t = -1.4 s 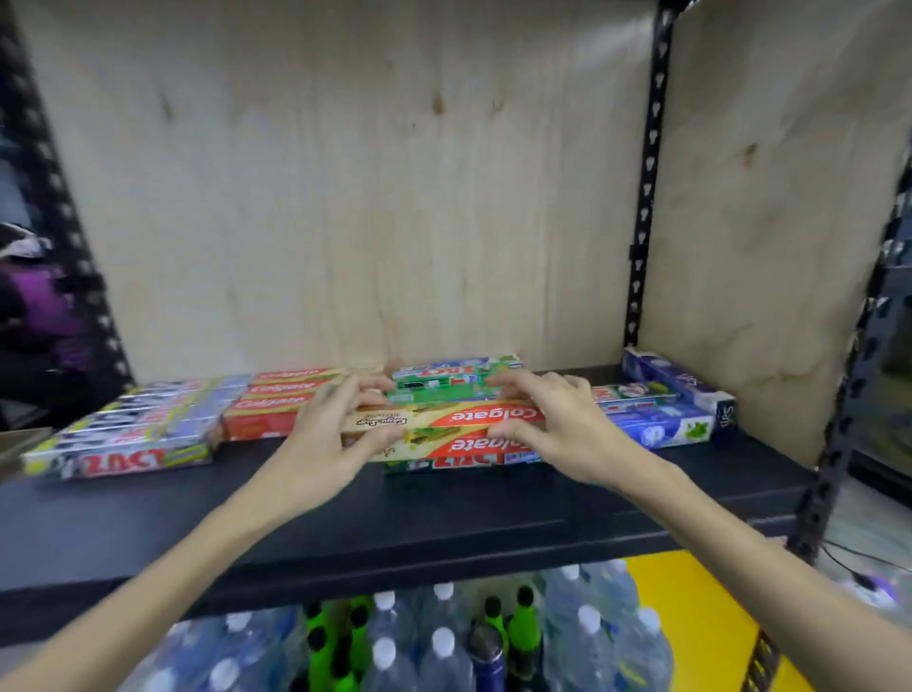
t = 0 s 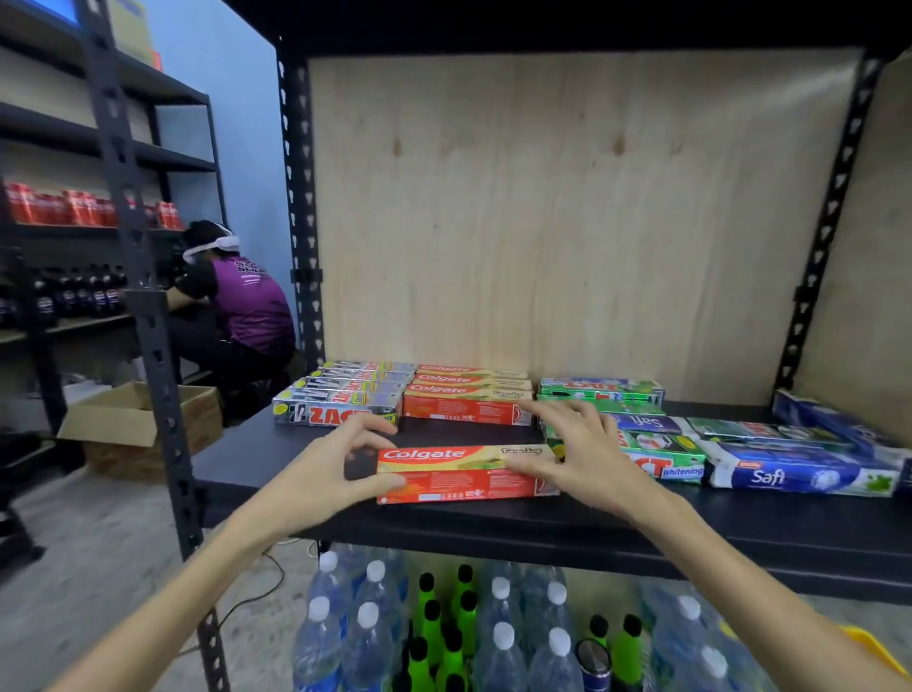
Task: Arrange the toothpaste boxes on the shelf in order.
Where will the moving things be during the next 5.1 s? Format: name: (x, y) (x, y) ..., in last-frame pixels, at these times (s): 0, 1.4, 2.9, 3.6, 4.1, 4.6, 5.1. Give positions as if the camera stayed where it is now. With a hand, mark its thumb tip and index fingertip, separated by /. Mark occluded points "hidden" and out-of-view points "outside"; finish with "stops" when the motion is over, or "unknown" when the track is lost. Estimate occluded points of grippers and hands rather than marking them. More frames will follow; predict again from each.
red and gold Colgate toothpaste box: (466, 474) (468, 415) stops
green Zact Whitening toothpaste box: (653, 459) (653, 459) (653, 459) (653, 454) (639, 485) (626, 489) (614, 495)
blue Safi toothpaste box: (644, 424) (644, 424) (644, 424) (656, 425) (647, 449) (640, 449) (623, 453)
green Zact Whitening toothpaste box: (620, 410) (620, 410) (620, 410) (633, 409) (622, 427) (623, 427) (611, 430)
blue Safi toothpaste box: (798, 469) (798, 469) (798, 469) (798, 469) (813, 481) (797, 497) (795, 486)
left hand: (405, 481)/(396, 435) (417, 421)/(414, 383) (545, 442)/(535, 400) (662, 477)/(622, 409) (664, 512)/(626, 431) (670, 483)/(625, 424) (562, 389)/(563, 382)
right hand: (509, 453)/(517, 398) (499, 419)/(509, 378) (646, 435)/(656, 408) (672, 477)/(676, 393) (683, 496)/(669, 424) (686, 426)/(668, 406) (641, 398)/(634, 385)

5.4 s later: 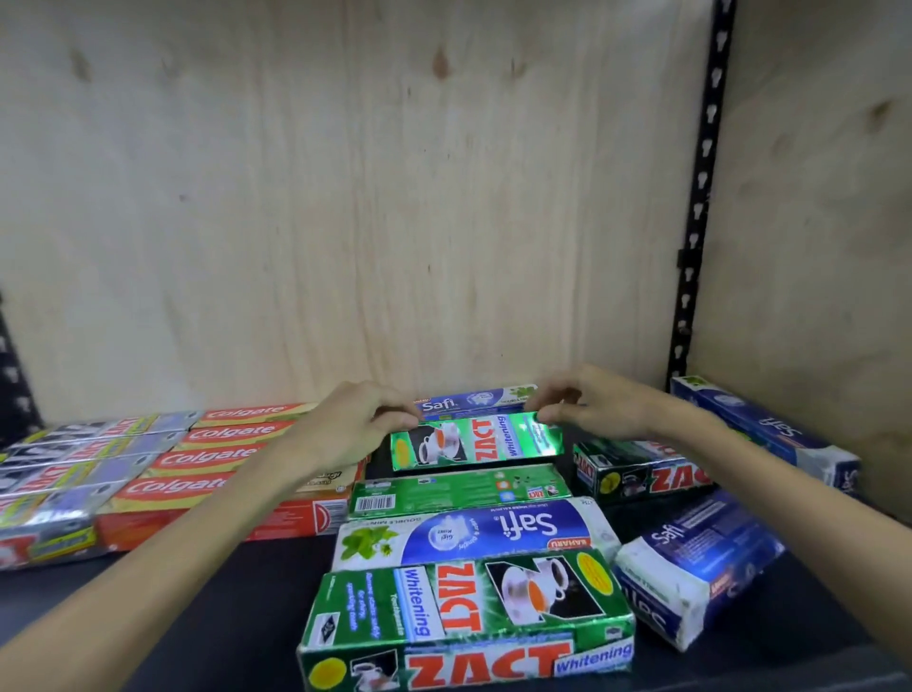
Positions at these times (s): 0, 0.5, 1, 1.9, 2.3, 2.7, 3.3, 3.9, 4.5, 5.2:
blue Safi toothpaste box: (475, 534) (475, 534) (475, 534) (475, 534) (475, 534) (466, 530) (474, 592) (417, 691) (414, 560) (456, 416)
blue Safi toothpaste box: (475, 401) (464, 408) (451, 410) stops
left hand: (414, 418)/(425, 418) (397, 424)/(396, 405) (396, 419)/(388, 396) (440, 415)/(442, 411) (441, 534)/(441, 523) (384, 543)/(354, 535) (347, 572)/(321, 504) outside/(448, 676) (305, 670)/(316, 548) (401, 416)/(409, 397)
right hand: (537, 415)/(529, 411) (529, 402)/(532, 369) (506, 400)/(513, 374) (627, 401)/(610, 388) (663, 518)/(636, 487) (577, 510)/(581, 462) outside/(656, 585) outside (499, 557)/(487, 445) (509, 417)/(509, 399)

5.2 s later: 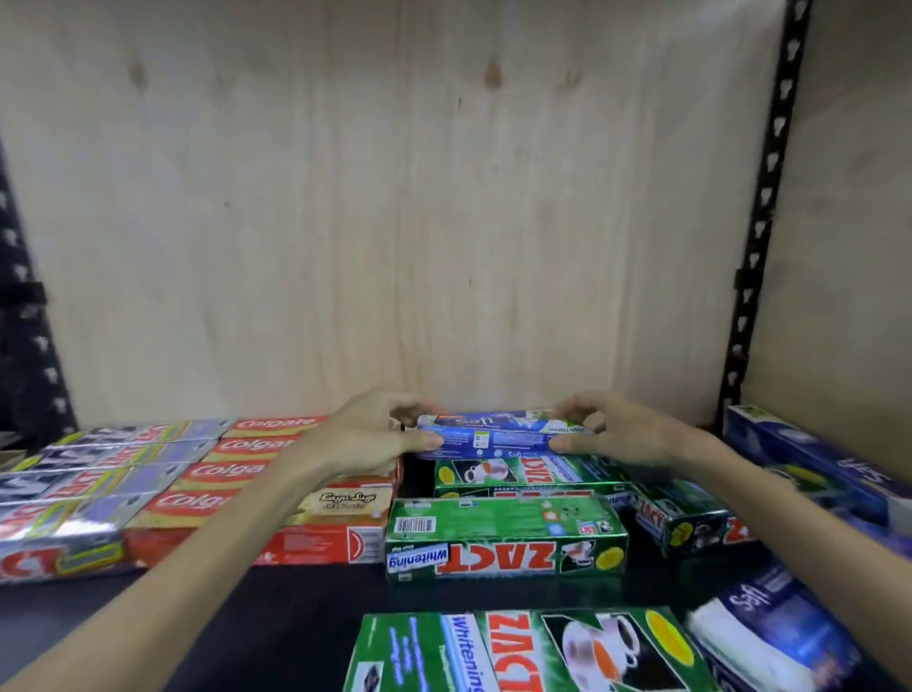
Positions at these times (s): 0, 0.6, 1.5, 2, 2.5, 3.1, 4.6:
green Zact Whitening toothpaste box: (527, 652) (527, 652) (527, 652) outside outside stops
green Zact Whitening toothpaste box: (506, 535) (506, 535) (506, 535) (506, 535) (506, 535) (482, 546) outside
left hand: (437, 436)/(446, 414) (428, 456)/(429, 427) (423, 632)/(441, 584) outside/(222, 662) outside (414, 569)/(408, 486) (484, 488)/(447, 447)
right hand: (552, 441)/(551, 421) (557, 436)/(567, 415) (608, 556)/(577, 519) outside/(399, 608) outside/(30, 613) (519, 569)/(547, 483) (584, 473)/(602, 419)

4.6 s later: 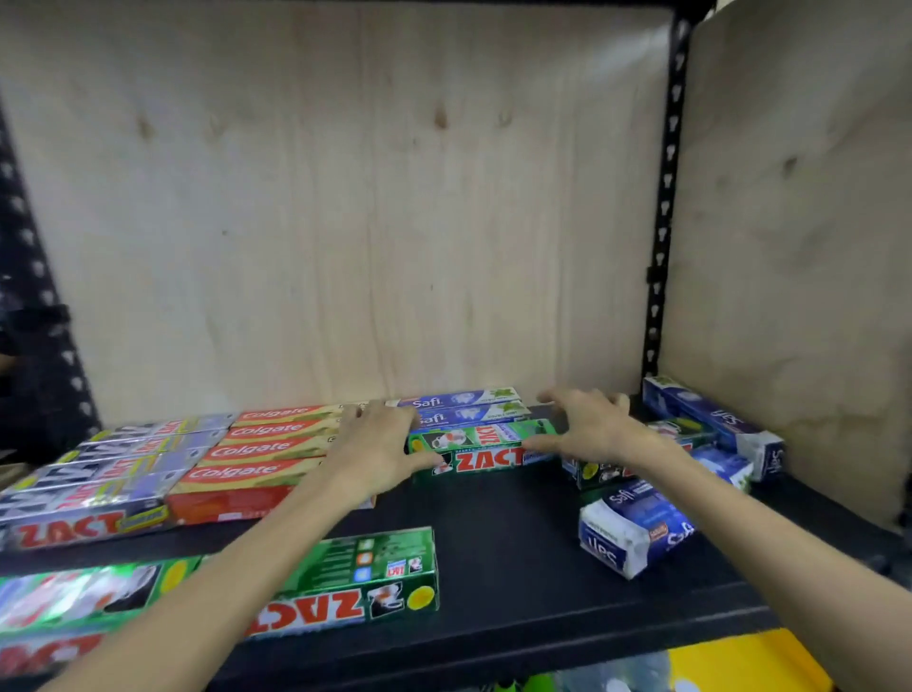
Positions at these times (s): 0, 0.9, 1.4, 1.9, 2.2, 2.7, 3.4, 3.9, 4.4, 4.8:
green Zact Whitening toothpaste box: (482, 447) (362, 470) (227, 541) (264, 532) stops
blue Safi toothpaste box: (658, 514) (658, 514) (658, 514) (658, 514) (671, 518) (630, 526) (525, 496) (484, 487) (467, 443) (460, 444)
left hand: (445, 449)/(417, 422) (300, 466)/(289, 439) (171, 533)/(176, 511) (381, 503)/(375, 468) (615, 530)/(572, 479) (575, 546)/(561, 500) (468, 490)/(461, 466) (433, 480)/(428, 461) (424, 458)/(421, 427) (420, 458)/(415, 419)
right hand: (521, 433)/(538, 393) (416, 482)/(447, 441) (317, 507)/(340, 481) (449, 493)/(465, 451) (688, 519)/(666, 461) (697, 545)/(683, 471) (597, 457)/(606, 447) (563, 525)/(559, 441) (529, 446)/(525, 411) (503, 462)/(511, 404)

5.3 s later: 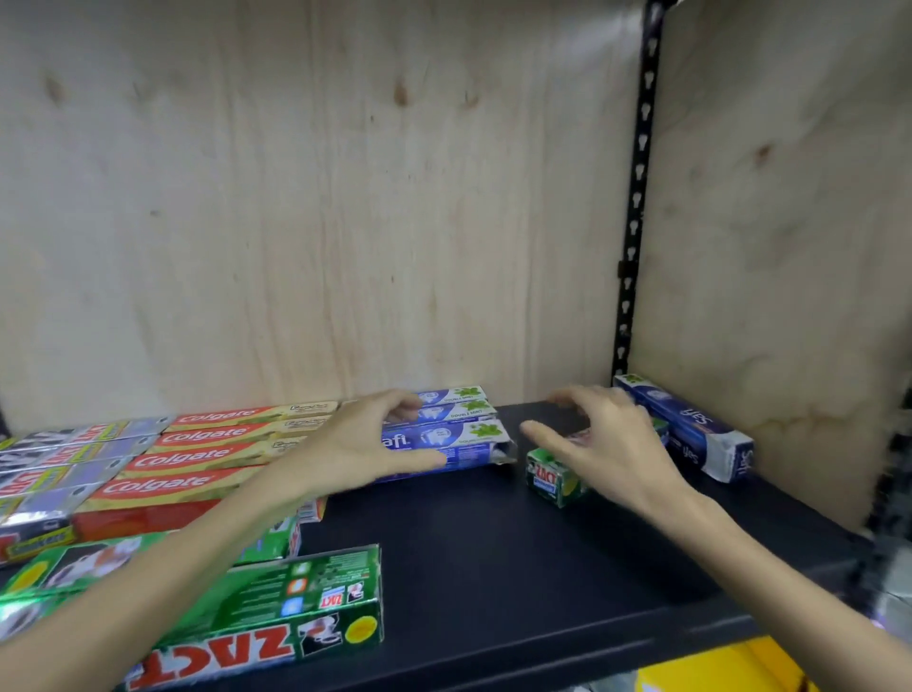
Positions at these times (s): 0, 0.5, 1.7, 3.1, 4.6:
green Zact Whitening toothpaste box: (577, 467) (577, 467) (577, 467) (577, 467) (599, 452)
blue Safi toothpaste box: (684, 424) (683, 420) (614, 552) (422, 479) (417, 480)
left hand: (447, 462)/(425, 407) (582, 510)/(557, 459) (522, 547)/(541, 523) (360, 492)/(358, 435) (570, 469)/(556, 430)
right hand: (527, 424)/(548, 402) (697, 483)/(723, 449) (682, 570)/(674, 467) (482, 486)/(492, 422) (625, 463)/(654, 404)

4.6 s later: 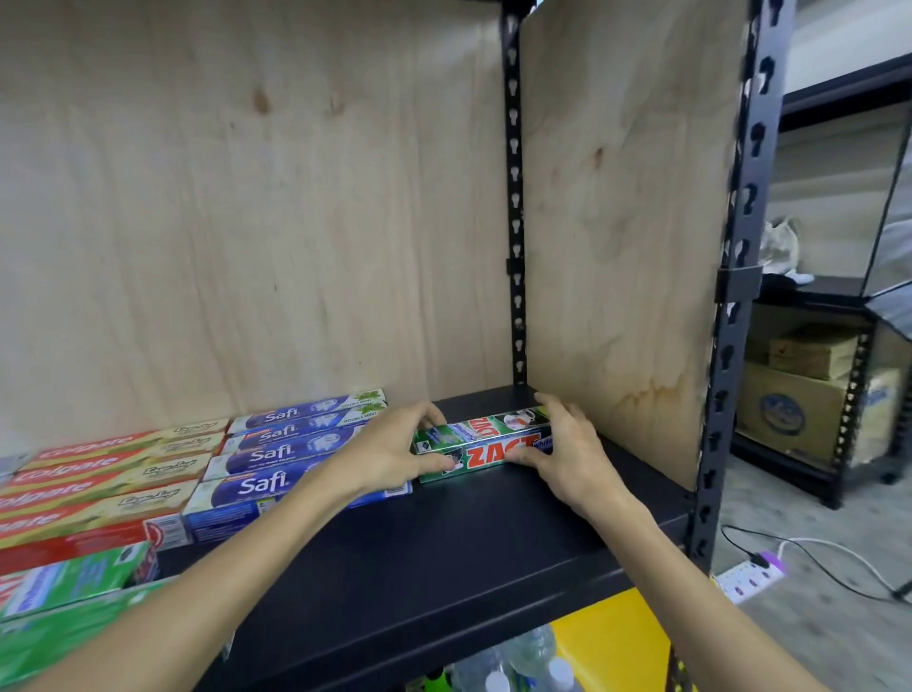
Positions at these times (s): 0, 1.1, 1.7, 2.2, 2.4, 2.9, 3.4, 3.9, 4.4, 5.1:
green Zact Whitening toothpaste box: (64, 635) (64, 635) (64, 635) (64, 635) (64, 635) (64, 635) (64, 635) (64, 635) (182, 625) (378, 539)
green Zact Whitening toothpaste box: (484, 442) (505, 446) (494, 437) (506, 423) (481, 411) (449, 393) stops
left hand: (455, 462)/(445, 425) (455, 455)/(458, 418) (528, 430)/(503, 442) (486, 461)/(468, 405) (446, 438)/(439, 407) (419, 409)/(397, 385) (438, 425)/(412, 371) (52, 625)/(57, 591) outside/(69, 648) (261, 553)/(281, 532)
right hand: (509, 450)/(537, 391) (533, 458)/(555, 416) (546, 428)/(520, 446) (522, 444)/(535, 394) (504, 414)/(528, 372) (472, 394)/(492, 350) (469, 418)/(493, 369) (246, 599)/(287, 512) (249, 636)/(275, 561) (437, 518)/(431, 490)

